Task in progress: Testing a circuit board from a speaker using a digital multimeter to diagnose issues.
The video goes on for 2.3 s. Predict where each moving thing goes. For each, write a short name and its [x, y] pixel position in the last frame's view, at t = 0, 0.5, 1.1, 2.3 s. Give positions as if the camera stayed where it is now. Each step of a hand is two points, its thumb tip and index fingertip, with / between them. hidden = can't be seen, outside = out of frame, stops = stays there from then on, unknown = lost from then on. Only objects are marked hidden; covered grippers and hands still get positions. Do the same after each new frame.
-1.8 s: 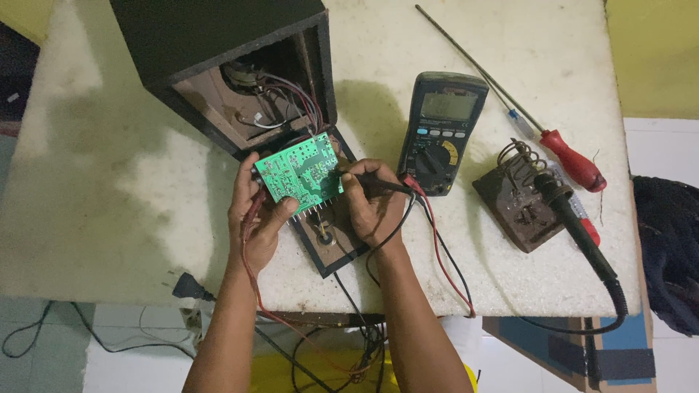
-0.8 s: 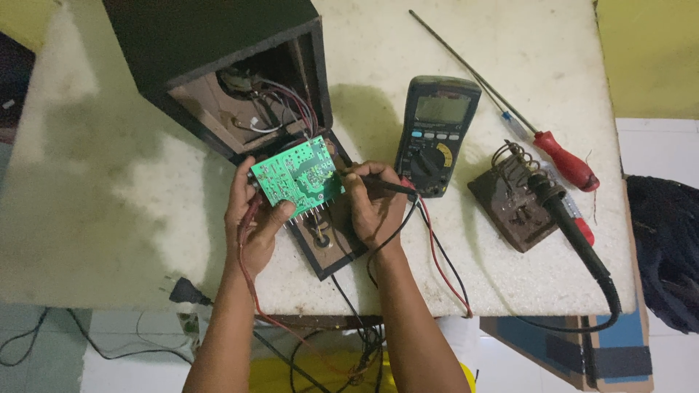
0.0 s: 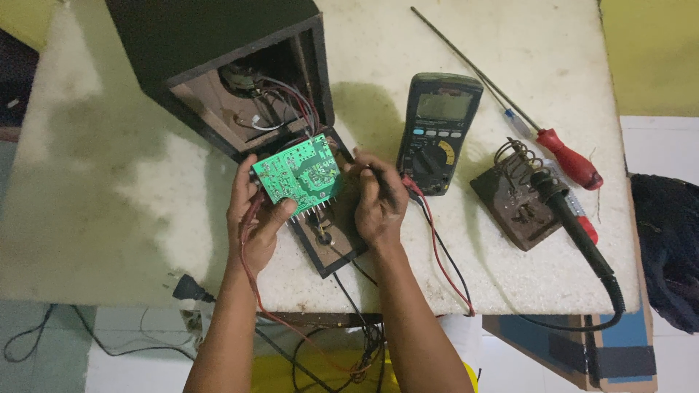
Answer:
green circuit board: [298, 176] [293, 175] [291, 175] [279, 181]
black multimeter probe: [380, 179] [362, 184] [353, 202] [300, 229]
left hand: [291, 205]/[253, 159] [290, 201]/[252, 155] [284, 202]/[248, 157] [278, 201]/[267, 167]
right hand: [363, 167]/[354, 161] [327, 171]/[327, 165] [333, 177]/[335, 169] [266, 216]/[294, 180]

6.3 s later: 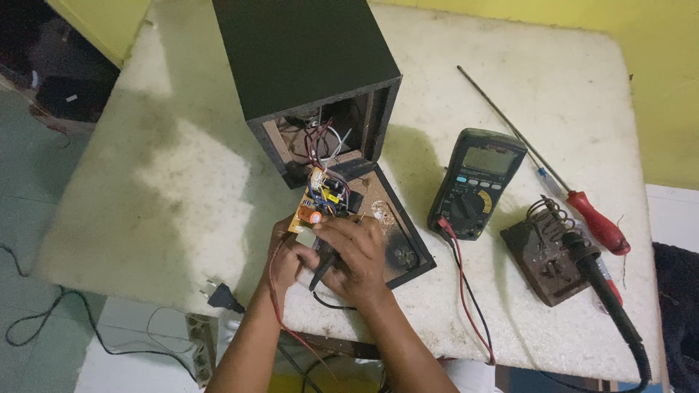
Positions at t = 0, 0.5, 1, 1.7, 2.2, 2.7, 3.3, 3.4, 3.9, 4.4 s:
green circuit board: [319, 205] [320, 205] [352, 204] [352, 205] [351, 207] [346, 204] stops
red multimeter probe: hidden hidden hidden [294, 231] [329, 241] [343, 233] [340, 239] [341, 239] [345, 234] [345, 234]
black multimeter probe: [324, 265] [327, 264] [363, 259] [397, 249] [397, 246] [394, 243] [421, 222] stops
right hand: [306, 247]/[312, 230] [305, 250]/[323, 221] [348, 231]/[363, 197] [374, 225]/[381, 206] [371, 227]/[379, 207] [368, 226]/[376, 205] [404, 217]/[416, 211] [405, 215]/[414, 209] [399, 212]/[406, 207] [396, 213]/[401, 207]

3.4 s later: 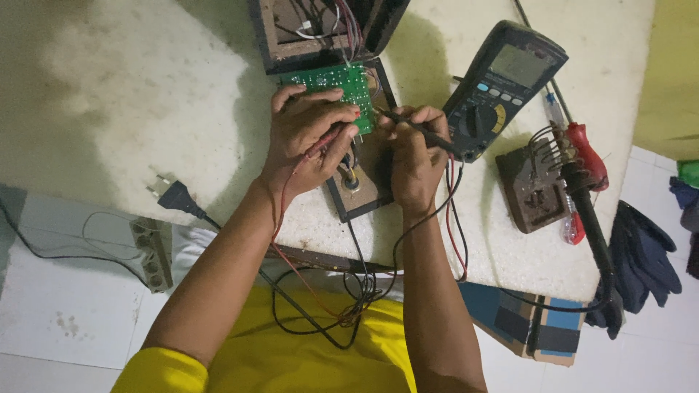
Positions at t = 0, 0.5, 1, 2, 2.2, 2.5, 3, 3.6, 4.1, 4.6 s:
green circuit board: [328, 100] [331, 98] [331, 98] [342, 95] [343, 96] [341, 97] [340, 96] [339, 96] stops
right hand: [402, 123]/[413, 118] [394, 119]/[403, 115] stops

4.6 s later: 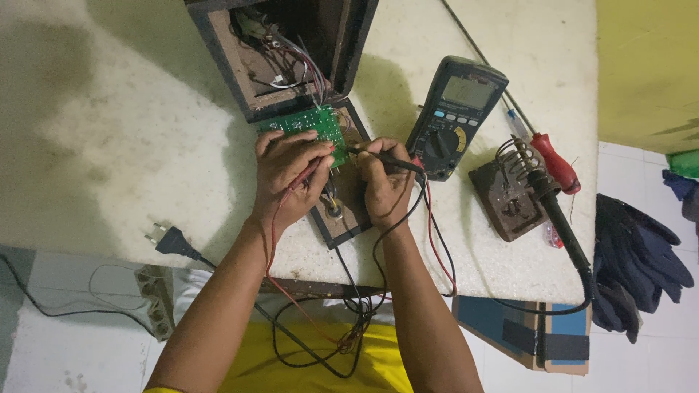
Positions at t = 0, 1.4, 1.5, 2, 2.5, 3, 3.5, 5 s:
black multimeter probe: [388, 159] [389, 156] [390, 156] [388, 155] [392, 155] [390, 157] [417, 172] [420, 189]
right hand: [364, 153]/[367, 149] [364, 149]/[366, 146] [365, 149]/[366, 147] [365, 147]/[367, 145] [368, 148]/[370, 145] [367, 150]/[370, 146] [405, 151]/[447, 124] [414, 160]/[438, 138]

